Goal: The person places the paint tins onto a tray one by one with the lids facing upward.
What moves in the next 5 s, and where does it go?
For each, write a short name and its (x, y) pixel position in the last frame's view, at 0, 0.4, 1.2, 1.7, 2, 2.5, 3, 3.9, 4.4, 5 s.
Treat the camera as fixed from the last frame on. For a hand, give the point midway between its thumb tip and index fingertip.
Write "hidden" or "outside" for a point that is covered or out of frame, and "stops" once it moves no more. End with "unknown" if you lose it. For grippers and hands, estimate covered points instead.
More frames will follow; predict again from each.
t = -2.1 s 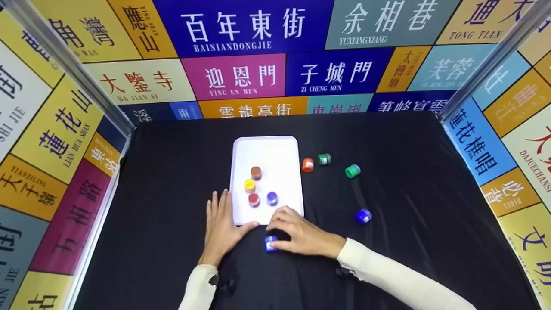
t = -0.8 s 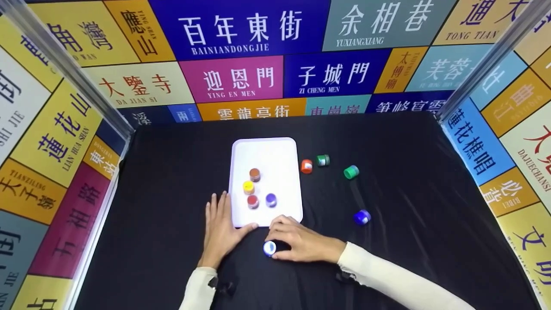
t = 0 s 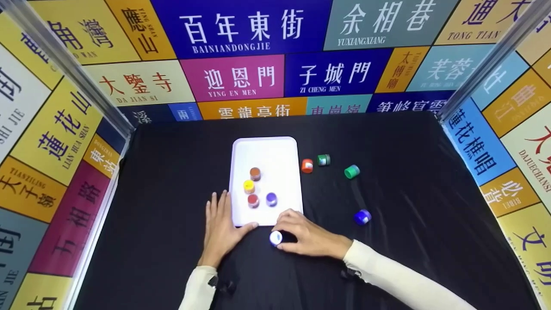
light blue paint tin: (275, 238) (279, 231) (284, 215) (287, 203) (288, 198) stops
right hand: (281, 236) (283, 229) (288, 214) (291, 201) (292, 195) (293, 194) (296, 193) (328, 195) (346, 200) (356, 207)

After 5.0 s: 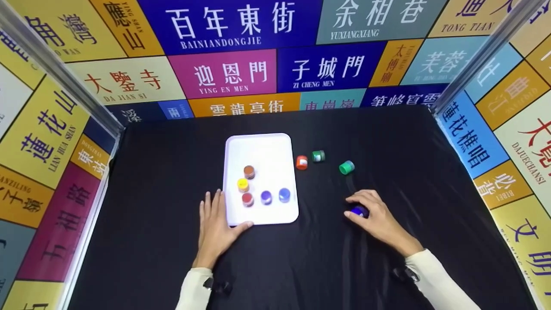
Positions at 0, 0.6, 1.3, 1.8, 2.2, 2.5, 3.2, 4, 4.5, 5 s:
dark blue paint tin: (358, 211) (357, 214) (359, 215) (359, 212) (354, 209) (349, 206) (333, 200) (311, 188) (299, 181) (286, 179)
right hand: (351, 204) (356, 210) (361, 211) (362, 208) (358, 204) (353, 202) (336, 195) (313, 184) (302, 177) (289, 176)

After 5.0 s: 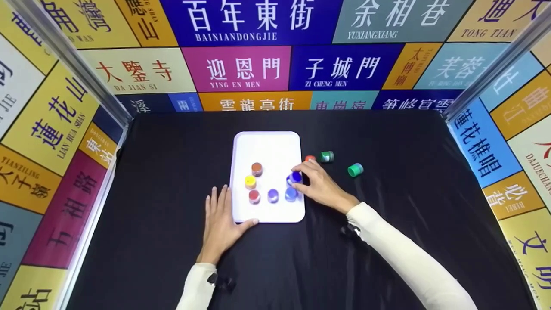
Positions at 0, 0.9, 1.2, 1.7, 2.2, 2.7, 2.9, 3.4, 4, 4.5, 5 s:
dark blue paint tin: (294, 178) (272, 180) stops
light green paint tin: (356, 170) (356, 170) (356, 170) (356, 170) (356, 170) (356, 170) (356, 170) (356, 170) (354, 173) (360, 175) (363, 178)
right hand: (297, 175) (275, 176) (273, 176) (284, 174) (297, 172) (306, 169) (310, 169) (323, 166) (347, 167) (359, 171) (365, 174)

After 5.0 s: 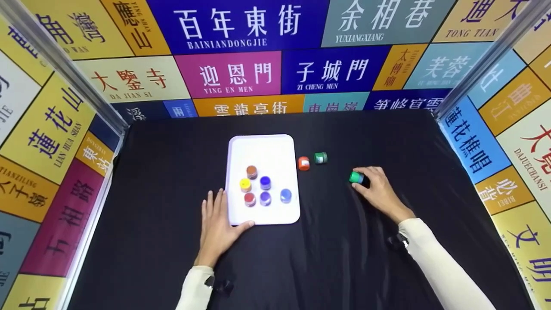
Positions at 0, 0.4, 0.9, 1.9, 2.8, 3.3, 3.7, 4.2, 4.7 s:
light green paint tin: (356, 177) (356, 178) (353, 178) (338, 178) (314, 179) (304, 179) (297, 179) (289, 179) (285, 178)
right hand: (358, 173) (359, 174) (356, 175) (342, 175) (318, 176) (307, 175) (300, 174) (292, 175) (287, 175)

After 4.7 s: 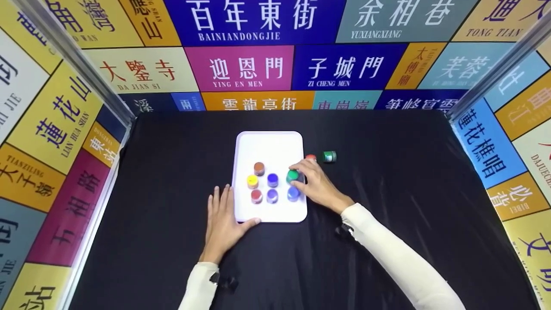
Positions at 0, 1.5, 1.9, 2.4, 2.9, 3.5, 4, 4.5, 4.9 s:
dark green paint tin: (330, 157) (330, 157) (330, 157) (330, 157) (331, 158) (331, 160) (330, 159) (323, 159) (315, 158)
right hand: (295, 173) (318, 161) (326, 158) (331, 155) (333, 155) (336, 157) (334, 155) (326, 155) (319, 153)

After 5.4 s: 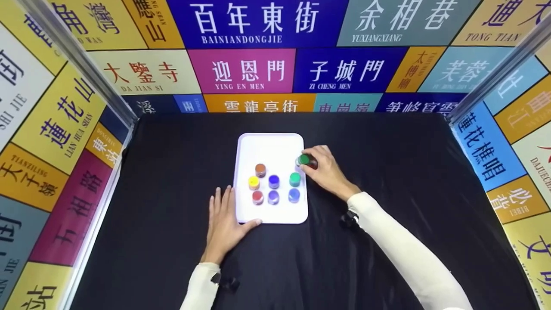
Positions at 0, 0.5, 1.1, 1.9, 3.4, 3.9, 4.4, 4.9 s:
dark green paint tin: (303, 160) (289, 163) (279, 168) stops
orange-red paint tin: (312, 163) (312, 163) (312, 163) hidden (330, 169) (328, 165) (315, 163) (306, 165)
right hand: (307, 156) (292, 159) (282, 164) (301, 160) (331, 165) (331, 162) (317, 160) (310, 161)

